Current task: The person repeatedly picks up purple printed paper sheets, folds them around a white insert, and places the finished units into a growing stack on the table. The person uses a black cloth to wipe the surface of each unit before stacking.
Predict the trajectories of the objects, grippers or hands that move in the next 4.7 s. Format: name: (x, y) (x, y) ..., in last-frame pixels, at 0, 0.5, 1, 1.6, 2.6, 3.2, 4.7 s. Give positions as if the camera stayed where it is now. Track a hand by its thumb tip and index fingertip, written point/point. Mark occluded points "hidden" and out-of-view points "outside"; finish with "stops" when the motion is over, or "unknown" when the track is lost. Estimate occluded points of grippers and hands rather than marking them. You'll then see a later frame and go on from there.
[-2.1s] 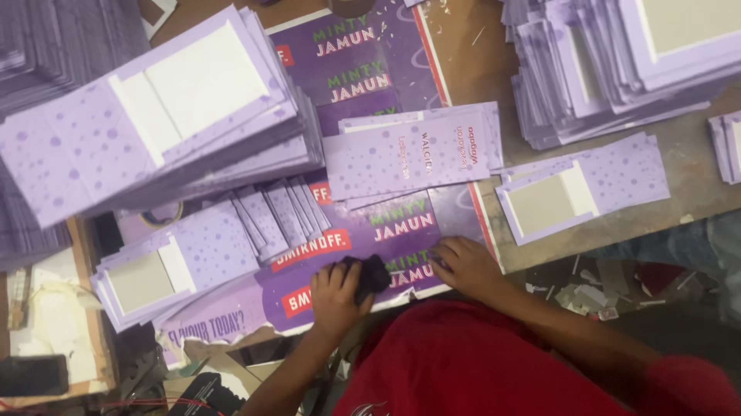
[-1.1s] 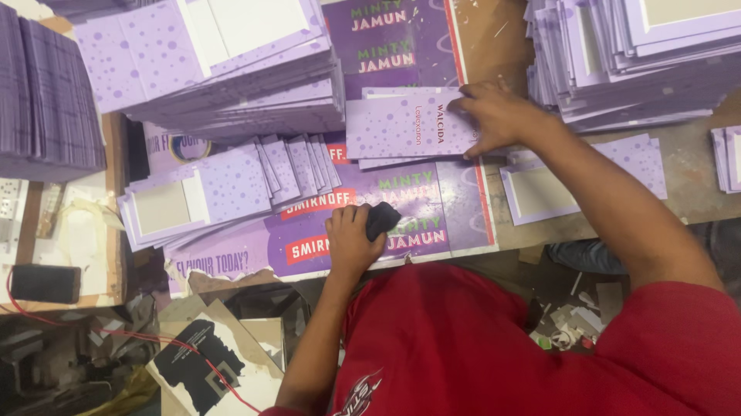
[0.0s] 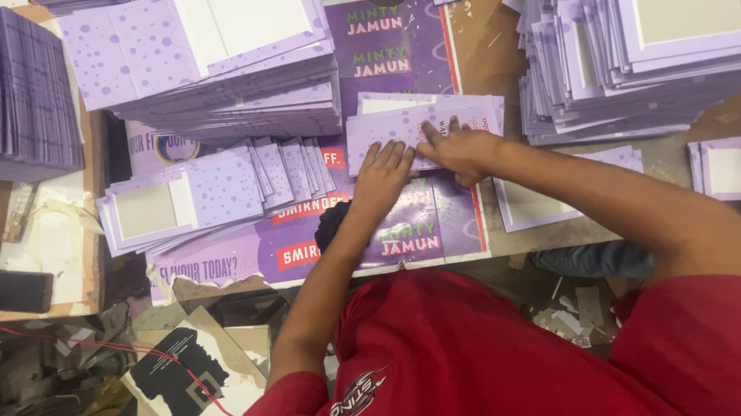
black cloth: (332, 228) (332, 228) (332, 228) (332, 228) (332, 228) hidden (403, 216)
purple dotted printed card: (424, 133) (418, 124) (422, 131) (424, 114) (427, 106) (373, 222) (361, 224)
left hand: (416, 176)/(408, 150) (412, 148)/(400, 138) (421, 144)/(401, 134) (399, 141)/(403, 122) (373, 144)/(382, 118) (336, 224)/(333, 213) (420, 213)/(417, 197)
right hand: (466, 178)/(426, 144) (463, 146)/(437, 135) (453, 132)/(431, 123) (447, 133)/(443, 125) (477, 113)/(487, 106) (430, 167)/(401, 110) (444, 188)/(413, 196)

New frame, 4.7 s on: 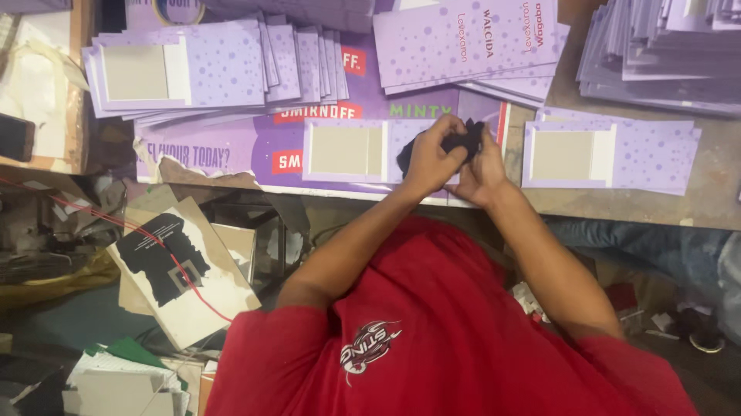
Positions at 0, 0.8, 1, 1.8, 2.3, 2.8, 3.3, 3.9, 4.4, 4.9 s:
black cloth: (446, 146) (406, 165) (369, 149) (370, 155) (344, 194) (384, 136) (281, 142) (282, 148) stops
purple dotted printed card: (388, 151) (385, 161) (399, 143) (388, 139) (368, 150) (366, 142) (379, 134) (375, 137) (354, 135) (418, 114)
left hand: (455, 153)/(456, 134) (410, 184)/(410, 165) (378, 183)/(384, 140) (374, 173)/(370, 141) (332, 193)/(329, 169) (380, 139)/(376, 128) (256, 131)/(238, 119) (366, 155)/(357, 129) (358, 164)/(357, 133) (304, 137)/(287, 100)
right hand: (486, 133)/(447, 136) (450, 161)/(440, 152) (463, 154)/(454, 149) (459, 156)/(449, 133) (445, 163)/(436, 147) (440, 149)/(449, 124) (462, 166)/(448, 164) (415, 163)/(420, 126) (381, 162)/(364, 132) (457, 130)/(462, 107)

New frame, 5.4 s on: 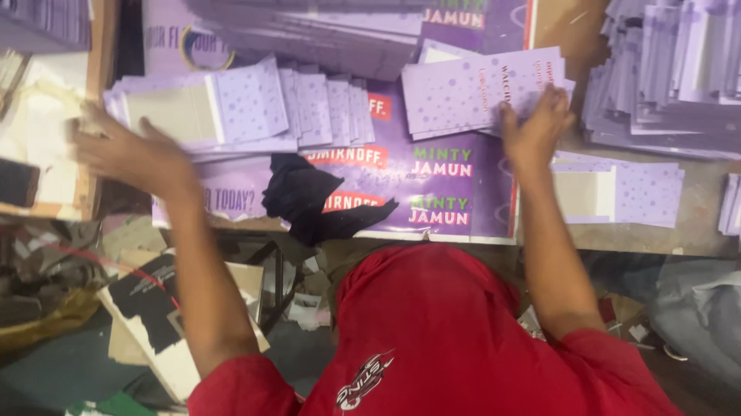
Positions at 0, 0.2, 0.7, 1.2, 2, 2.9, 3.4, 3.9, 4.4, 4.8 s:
black cloth: (313, 200) (313, 200) (313, 200) (313, 200) (469, 219) (322, 208) stops
purple dotted printed card: (484, 90) (485, 89) (495, 88) (489, 147) (399, 217) (412, 194) (418, 194) (411, 178) (492, 189) (264, 121)
left hand: (145, 132)/(96, 115) (408, 113)/(380, 101) (450, 104)/(434, 98) (414, 157)/(407, 128) (468, 241)/(471, 213) (302, 188)/(277, 192) (416, 191)/(394, 162) (437, 219)/(437, 187) (416, 195)/(366, 162) (200, 169)/(166, 147)
right hand: (505, 108)/(554, 82) (524, 112)/(558, 101) (523, 112)/(566, 94) (548, 168)/(569, 130) (460, 221)/(445, 215) (460, 201)/(466, 195) (459, 192)/(481, 161) (400, 222)/(421, 172) (536, 200)/(523, 181) (484, 166)/(492, 140)

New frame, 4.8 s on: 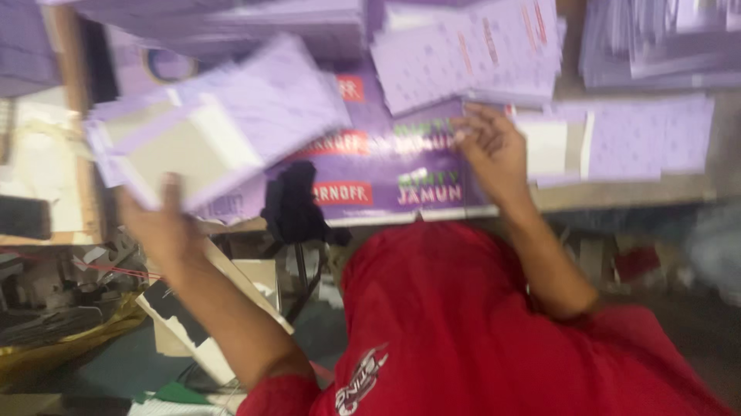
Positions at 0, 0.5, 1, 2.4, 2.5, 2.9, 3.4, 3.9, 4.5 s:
black cloth: (294, 205) (294, 205) (294, 205) (276, 195) (348, 171) (420, 163) (376, 159) (377, 167) (434, 153)
purple dotted printed card: (220, 127) (196, 132) stops
purple dotted card with white insert: (585, 141) (585, 141) (585, 147) (415, 183) (414, 178) (409, 175) (420, 196) (430, 201) (399, 194)
left hand: (172, 185)/(138, 169) (315, 185)/(312, 180) (506, 150)/(493, 129) (277, 198)/(265, 177) (351, 202)/(361, 170) (458, 172)/(464, 153) (419, 156)/(425, 147) (429, 177)/(437, 165) (437, 171)/(428, 130)
right hand: (463, 134)/(468, 103) (626, 173)/(664, 166) (604, 174)/(640, 168) (466, 183)/(484, 170) (469, 180)/(484, 153) (468, 180)/(478, 167) (464, 175)/(474, 156) (453, 189)/(468, 157) (425, 204)/(444, 192)

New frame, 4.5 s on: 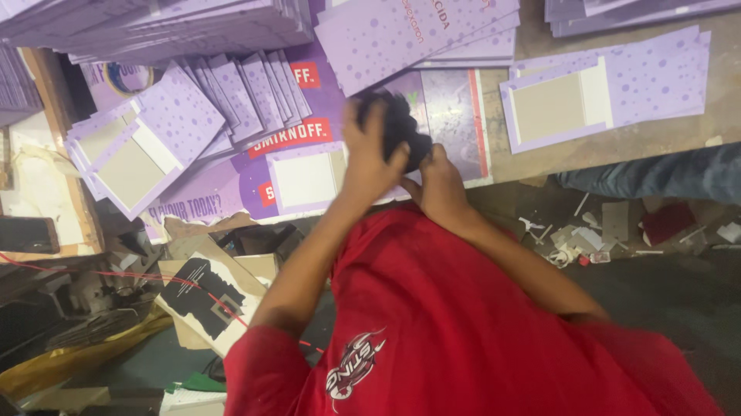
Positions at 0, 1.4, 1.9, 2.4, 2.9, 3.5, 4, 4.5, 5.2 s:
black cloth: (394, 127) (354, 106) (358, 150) (374, 137) (363, 141) (356, 146) (353, 168) (383, 145) (348, 236)
purple dotted card with white insert: (347, 173) (346, 169) (348, 170) (357, 167) (350, 163) (347, 165) (348, 169) (349, 166) (357, 159)
left hand: (401, 146)/(382, 104) (392, 119)/(398, 87) (396, 186)/(399, 169) (420, 141)/(415, 123) (404, 165)/(408, 154) (397, 176)/(404, 162) (393, 204)/(394, 186) (403, 172)/(386, 126) (354, 232)/(368, 224)
right hand: (401, 181)/(419, 166) (401, 182)/(422, 142) (406, 178)/(426, 142) (407, 204)/(426, 142) (410, 180)/(419, 156) (405, 180)/(419, 149) (407, 182)/(421, 151) (412, 191)/(420, 143) (417, 191)/(427, 148)

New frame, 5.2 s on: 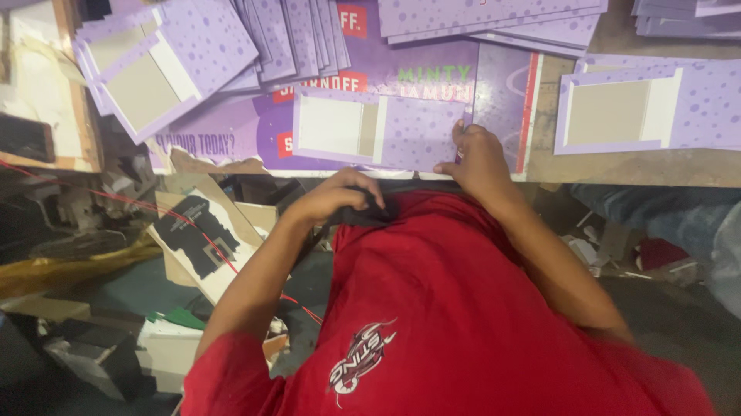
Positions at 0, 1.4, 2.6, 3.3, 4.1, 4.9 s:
black cloth: (364, 210) (425, 128) (397, 154) (380, 194) (417, 146) (451, 106)
purple dotted card with white insert: (380, 129) (373, 138) (374, 124) (362, 137) (384, 125) (410, 163)
left hand: (370, 207)/(384, 200) (432, 121)/(427, 104) (436, 164)/(432, 151) (372, 167)/(366, 175) (432, 135)/(425, 116) (450, 126)/(457, 74)
right hand: (439, 172)/(457, 128) (448, 147)/(452, 154) (455, 145)/(455, 123) (412, 161)/(426, 119) (442, 142)/(443, 131) (454, 136)/(451, 123)

